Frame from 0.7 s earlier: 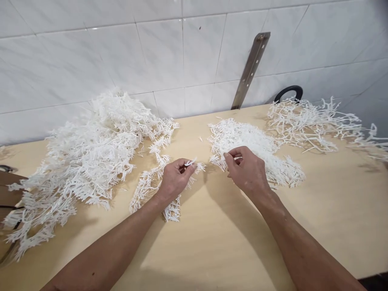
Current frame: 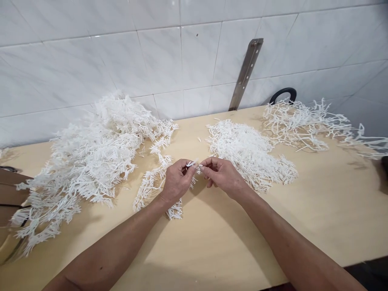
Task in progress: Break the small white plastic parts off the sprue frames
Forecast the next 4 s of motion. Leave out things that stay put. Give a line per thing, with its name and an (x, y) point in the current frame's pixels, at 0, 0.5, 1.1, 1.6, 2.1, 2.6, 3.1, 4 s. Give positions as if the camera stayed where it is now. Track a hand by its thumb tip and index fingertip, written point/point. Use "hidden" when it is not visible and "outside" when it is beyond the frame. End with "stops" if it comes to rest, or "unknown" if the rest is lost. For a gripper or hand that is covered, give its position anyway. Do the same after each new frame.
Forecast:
white plastic sprue frame: (175, 196) (174, 197) (171, 199) (168, 199) (166, 199) (166, 199) (169, 202) (171, 200)
left hand: (196, 165)/(195, 169) (195, 165)/(194, 169) (195, 169)/(192, 176) (196, 174)/(192, 182) (193, 177)/(193, 183) (195, 174)/(189, 181) (201, 174)/(193, 182) (197, 169)/(195, 176)
right hand: (201, 168)/(200, 169) (200, 169)/(198, 171) (205, 168)/(202, 169) (203, 171)/(201, 174) (204, 174)/(199, 175) (200, 173)/(199, 175) (204, 167)/(204, 170) (209, 163)/(205, 166)

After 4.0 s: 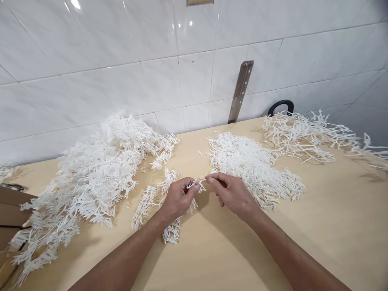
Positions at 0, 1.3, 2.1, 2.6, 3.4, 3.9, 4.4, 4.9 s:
left hand: (199, 185)/(197, 193) (198, 185)/(193, 196) (195, 186)/(192, 195) (194, 180)/(192, 189) (197, 184)/(199, 186) (197, 185)/(199, 189) (196, 186)/(193, 195) (195, 188)/(190, 196)
right hand: (211, 180)/(207, 182) (205, 189)/(203, 192) (202, 191)/(202, 194) (225, 173)/(227, 171) (199, 183)/(204, 195) (202, 188)/(203, 192) stops

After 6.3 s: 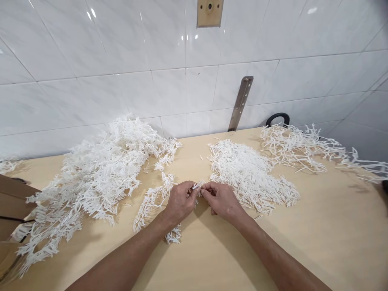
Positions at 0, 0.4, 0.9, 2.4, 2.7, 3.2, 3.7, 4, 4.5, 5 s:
white plastic sprue frame: (173, 220) (174, 220) (174, 221) (172, 225) (173, 224) (176, 224) (177, 225) (181, 225) (178, 222) (178, 220)
left hand: (198, 188)/(194, 197) (198, 187)/(199, 193) (196, 190)/(194, 196) (193, 185)/(188, 196) (194, 184)/(191, 195) (198, 187)/(198, 191) (197, 188)/(195, 195) (200, 187)/(198, 193) (204, 189)/(202, 182) (199, 186)/(199, 185)
right hand: (204, 191)/(201, 195) (204, 189)/(202, 193) (204, 191)/(201, 195) (215, 185)/(214, 188) (204, 183)/(202, 188) (201, 189)/(202, 195) (200, 194)/(202, 199) (208, 187)/(208, 191) (232, 174)/(229, 171) (204, 190)/(201, 189)

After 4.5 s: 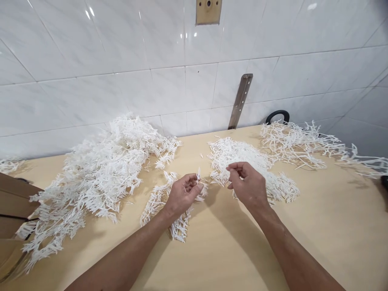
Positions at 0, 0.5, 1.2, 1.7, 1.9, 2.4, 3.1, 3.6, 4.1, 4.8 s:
left hand: (204, 186)/(202, 179) (200, 183)/(200, 182) (199, 184)/(195, 173) (206, 190)/(209, 188) (200, 187)/(204, 184) (201, 184)/(198, 190) (200, 186)/(196, 191) (201, 185)/(194, 192) (201, 188)/(196, 194) (199, 182)/(196, 190)
right hand: (232, 171)/(229, 168) (204, 187)/(202, 186) (206, 182)/(205, 184) (205, 181)/(205, 185) (204, 183)/(203, 185) (205, 183)/(203, 185) (205, 183)/(205, 192) (204, 186)/(205, 190) (206, 187)/(208, 191) (205, 185)/(205, 188)

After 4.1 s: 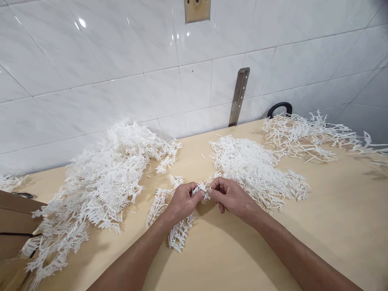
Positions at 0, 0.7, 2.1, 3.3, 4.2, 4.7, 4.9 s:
white plastic sprue frame: (180, 226) (182, 224) (181, 230) (183, 228) (189, 234) (193, 234) (192, 231)
left hand: (204, 192)/(199, 199) (203, 186)/(200, 194) (200, 198)/(207, 192) (205, 191)/(196, 201) (207, 189)/(205, 200) (207, 193)/(202, 199) (207, 190)/(199, 197)

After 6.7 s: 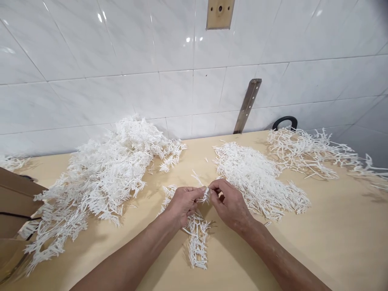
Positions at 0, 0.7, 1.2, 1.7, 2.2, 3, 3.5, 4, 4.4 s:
white plastic sprue frame: (197, 230) (201, 223) stops
left hand: (208, 187)/(195, 197) (207, 189)/(202, 193) (210, 188)/(203, 195) (211, 191)/(202, 197) (210, 185)/(200, 196) (211, 188)/(203, 197) (212, 186)/(200, 197) (213, 189)/(201, 198) (208, 182)/(200, 194)
right hand: (214, 192)/(210, 194) (214, 195)/(212, 197) (214, 195)/(212, 196) (213, 196)/(210, 196) (240, 180)/(240, 179) (215, 188)/(212, 191) (217, 191)/(213, 192) (214, 194)/(211, 196) (242, 178)/(244, 176)

